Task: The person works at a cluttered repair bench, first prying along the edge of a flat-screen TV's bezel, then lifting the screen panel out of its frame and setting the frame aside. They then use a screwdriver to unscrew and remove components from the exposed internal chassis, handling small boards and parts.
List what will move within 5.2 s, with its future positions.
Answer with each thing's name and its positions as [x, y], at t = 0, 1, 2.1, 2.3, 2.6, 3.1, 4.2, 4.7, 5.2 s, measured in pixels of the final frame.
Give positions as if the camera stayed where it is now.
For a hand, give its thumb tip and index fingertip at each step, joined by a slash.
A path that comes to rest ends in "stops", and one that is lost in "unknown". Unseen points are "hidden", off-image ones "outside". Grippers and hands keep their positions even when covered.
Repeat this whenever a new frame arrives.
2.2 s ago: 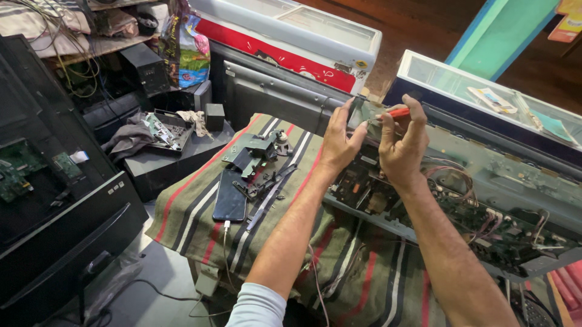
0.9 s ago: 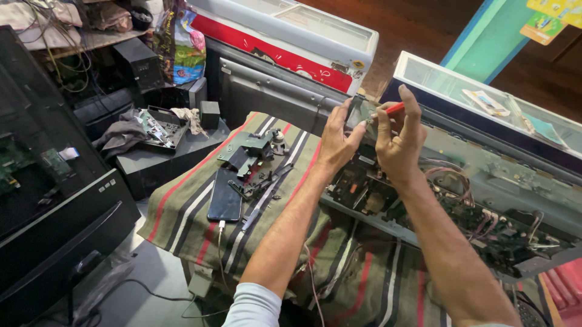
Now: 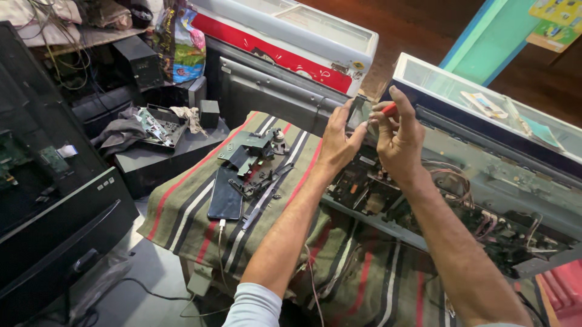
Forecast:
red-handled screwdriver: [389, 109] [401, 107] [394, 110] [393, 110] [391, 111] [392, 109] [391, 108] hidden hidden
right hand: [377, 114]/[393, 89] [386, 111]/[409, 91] [381, 114]/[401, 94] [378, 113]/[399, 94] [376, 112]/[395, 95] [381, 109]/[398, 92] [379, 108]/[392, 94] [382, 122]/[382, 113] [384, 129]/[377, 124]

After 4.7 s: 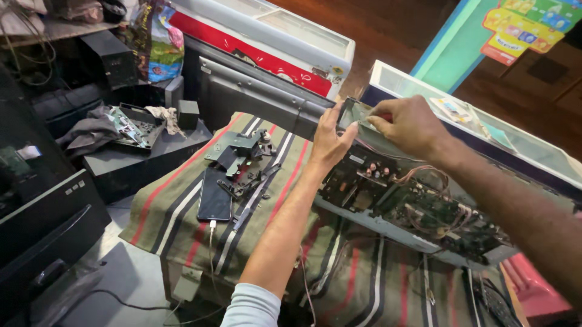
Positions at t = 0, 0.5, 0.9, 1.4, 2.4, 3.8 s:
right hand: [371, 123]/[371, 115] [373, 130]/[366, 126] [389, 130]/[373, 129] [387, 136]/[371, 127] [373, 131]/[364, 123] [376, 122]/[377, 117]

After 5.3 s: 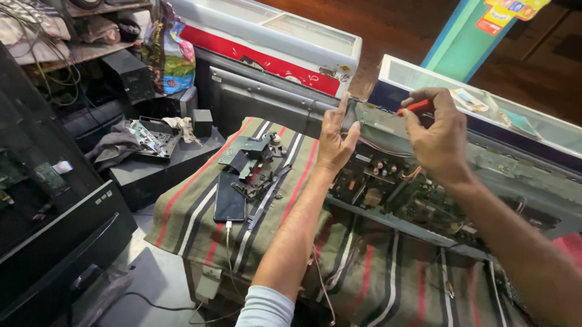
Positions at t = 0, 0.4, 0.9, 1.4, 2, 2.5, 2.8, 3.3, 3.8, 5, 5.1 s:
red-handled screwdriver: [415, 107] [389, 105] [380, 105] [381, 104] [378, 103] [374, 102] [368, 100] [370, 100] [374, 101] [379, 103] hidden
right hand: [404, 109]/[412, 96] [380, 110]/[389, 91] [373, 111]/[382, 93] [372, 110]/[382, 91] [370, 109]/[381, 90] [363, 107]/[372, 89] [365, 105]/[369, 88] [363, 105]/[371, 86] [369, 105]/[371, 86] stops

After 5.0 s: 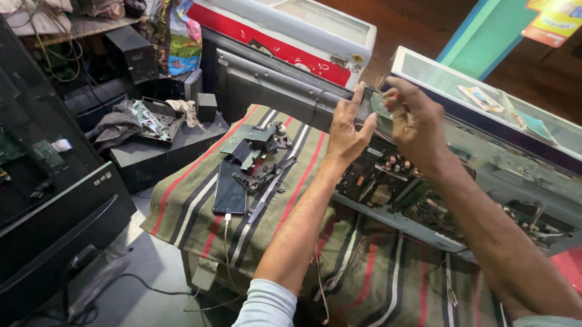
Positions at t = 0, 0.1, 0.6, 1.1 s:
right hand: [389, 97]/[390, 76] [387, 99]/[389, 77] [380, 95]/[381, 71] [379, 97]/[390, 89]

